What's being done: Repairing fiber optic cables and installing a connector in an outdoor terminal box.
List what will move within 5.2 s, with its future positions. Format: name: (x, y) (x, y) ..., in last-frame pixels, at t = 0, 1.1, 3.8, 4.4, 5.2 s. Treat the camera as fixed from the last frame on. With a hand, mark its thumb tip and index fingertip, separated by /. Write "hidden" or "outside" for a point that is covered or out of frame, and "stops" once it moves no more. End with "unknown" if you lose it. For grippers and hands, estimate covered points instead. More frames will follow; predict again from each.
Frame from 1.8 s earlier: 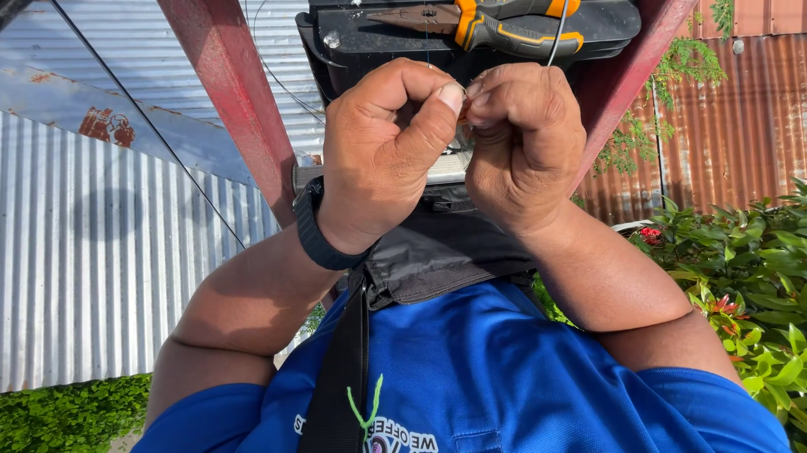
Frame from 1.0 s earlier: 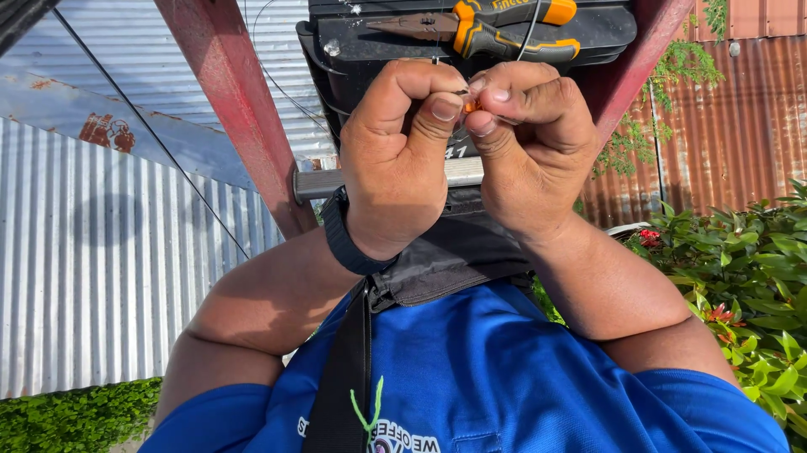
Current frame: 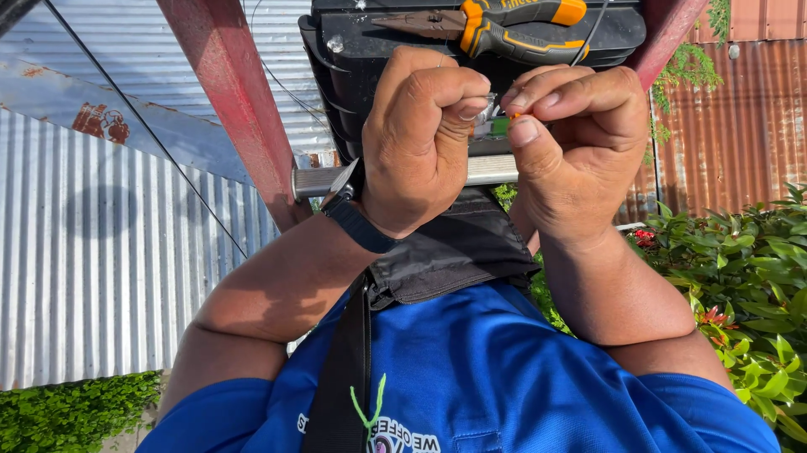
small orange connector clip: (514, 116) hidden hidden (518, 125) (506, 148)
clear plastic packet with green connector: (494, 123) (537, 161) hidden hidden hidden
black fiber optic cable: (589, 38) (663, 70) (452, 86) (445, 106) (472, 132)
left hand: (480, 92)/(474, 83) (469, 121)/(462, 105) (432, 106)/(435, 86) (445, 131)/(456, 120) (468, 146)/(473, 127)
right hand: (517, 120)/(559, 105) (528, 190)/(540, 178) unknown

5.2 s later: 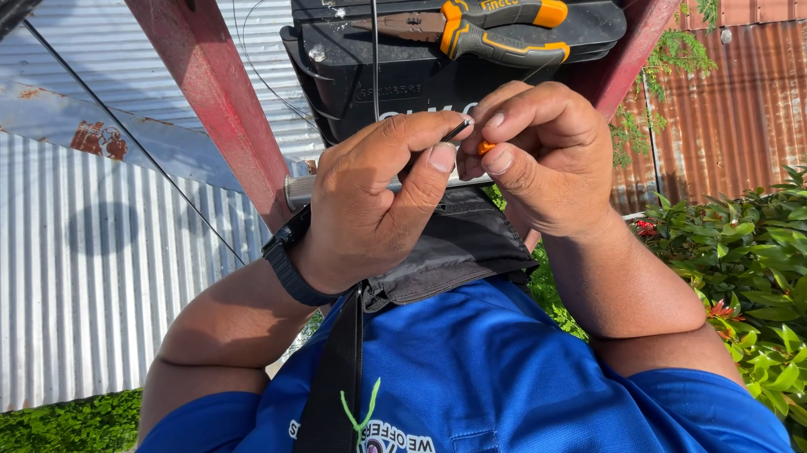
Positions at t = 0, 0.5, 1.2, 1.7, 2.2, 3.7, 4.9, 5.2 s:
small orange connector clip: (485, 148) (469, 154) (478, 183) (498, 187) (505, 200) (492, 202) (489, 216) (483, 223)
black fiber optic cable: (451, 133) (462, 146) (472, 172) (478, 185) (487, 196) (469, 200) (470, 212) (465, 218)
left hand: (445, 148)/(450, 129) (466, 167)/(461, 135) (470, 189)/(468, 168) (470, 190)/(460, 178) (481, 200)/(470, 190) (471, 207)/(457, 194) (466, 223)/(448, 218) (456, 226)/(439, 223)
right hand: (496, 157)/(503, 126) (475, 159)/(491, 144) (482, 187)/(499, 165) (505, 193)/(520, 168) (516, 211)/(529, 181) (487, 206)/(507, 177) (477, 216)/(491, 198) (459, 229)/(483, 205)

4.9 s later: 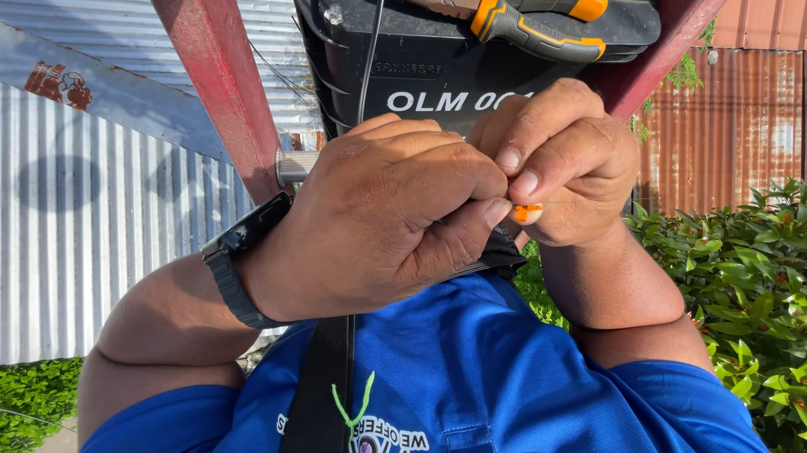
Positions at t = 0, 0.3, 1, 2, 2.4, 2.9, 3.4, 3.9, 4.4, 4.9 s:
small orange connector clip: (526, 211) (518, 218) (518, 188) (511, 151) (504, 150) (498, 148) (501, 148) (502, 152) (508, 153) (509, 173)
black fiber optic cable: (509, 205) (501, 211) (498, 186) (490, 160) (483, 156) (477, 154) (479, 154) (480, 155) (489, 156) (440, 174)
left hand: (508, 215)/(488, 208) (495, 218)/(475, 213) (491, 192)/(480, 181) (475, 176)/(458, 173) (468, 173)/(442, 177) (469, 167)/(438, 172) (457, 169)/(442, 166) (473, 172)/(449, 170) (470, 166)/(452, 170) (487, 193)/(470, 174)
right hand: (513, 210)/(529, 192) (492, 222)/(519, 199) (499, 176)/(518, 155) (498, 166)/(511, 144) (495, 163)/(507, 137) (488, 161)/(496, 137) (506, 158)/(505, 128) (499, 163)/(496, 131) (494, 165)/(511, 125) (485, 180)/(509, 156)

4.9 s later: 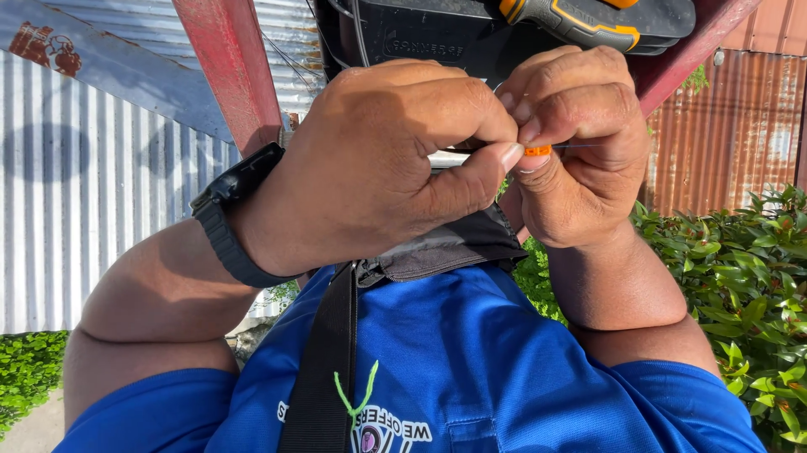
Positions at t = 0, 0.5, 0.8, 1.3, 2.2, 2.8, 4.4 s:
small orange connector clip: (537, 151) (523, 149) (512, 153) (530, 154) (508, 136) (504, 117) outside
black fiber optic cable: (464, 148) (444, 151) (439, 152) (489, 149) (482, 131) (479, 120) outside
left hand: (515, 169)/(497, 149) (493, 159)/(474, 151) (491, 153)/(470, 150) (497, 163)/(489, 152) (455, 159)/(467, 153) (478, 229)/(471, 143) (409, 92)/outside
right hand: (513, 156)/(537, 133) (488, 144)/(523, 131) (485, 141)/(524, 133) (512, 157)/(528, 129) (457, 271)/(444, 219) (453, 191)/(462, 162) unknown

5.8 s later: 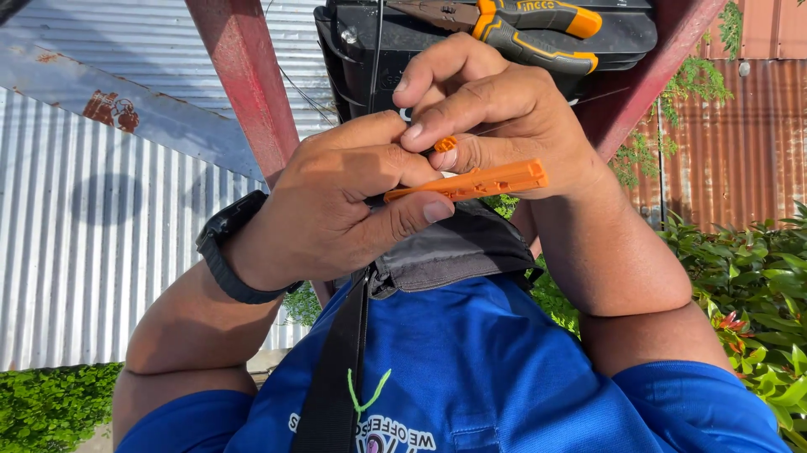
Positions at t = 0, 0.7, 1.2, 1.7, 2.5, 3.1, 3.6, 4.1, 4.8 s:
small orange connector clip: (445, 145) (563, 67) (387, 95) (419, 32) (362, 66) hidden hidden hidden hidden
black fiber optic cable: (410, 128) (517, 89) (409, 93) (438, 38) (390, 74) outside (361, 85) (363, 84) (387, 99)
long orange fiber guide jig: (469, 184) (309, 70) (382, 134) (381, 61) (375, 72) (362, 62) (338, 69) (335, 63) (353, 78)
left hand: (446, 216)/(437, 190) (335, 112)/(299, 19) (396, 142)/(393, 121) (373, 99)/(384, 35) (380, 112)/(379, 40) (376, 87)/(369, 24) (330, 73)/(349, 35) (339, 76)/(337, 24) (364, 94)/(333, 27)
right hand: (441, 156)/(424, 134) (507, 123)/(512, 72) (426, 94)/(433, 83) (460, 55)/(470, 50) (431, 90)/(414, 75) (412, 99)/(389, 77) (408, 113)/(371, 86) (421, 123)/(373, 92) (399, 119)/(401, 76)

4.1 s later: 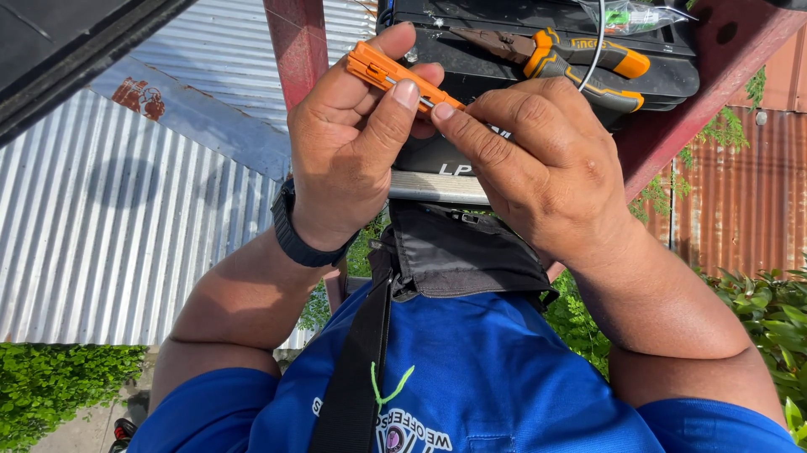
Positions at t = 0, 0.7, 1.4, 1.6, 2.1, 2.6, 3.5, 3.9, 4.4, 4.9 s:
black fiber optic cable: (426, 102) (445, 119) (583, 56) (436, 124) (483, 124) (457, 132) (615, 180) (727, 171) (581, 186) (448, 144)
long orange fiber guide jig: (403, 81) (413, 95) (409, 114) (398, 107) (419, 123) (392, 139) (522, 163) (661, 198) (578, 222) (442, 181)
left hand: (403, 92)/(405, 45) (423, 111)/(404, 48) (426, 124)/(389, 69) (419, 121)/(360, 53) (439, 138)/(432, 107) (403, 150)/(411, 115) (495, 197)/(518, 193) (454, 291)/(476, 269) (483, 283)/(499, 263) (482, 320)/(488, 278)
right hand: (475, 144)/(442, 111) (457, 138)/(469, 99) (441, 142)/(462, 117) (459, 136)/(461, 111) (474, 143)/(487, 116) (507, 265)/(507, 252) (576, 182)/(580, 172) (689, 182)/(686, 166) (555, 235)/(560, 207) (523, 239)/(545, 182)

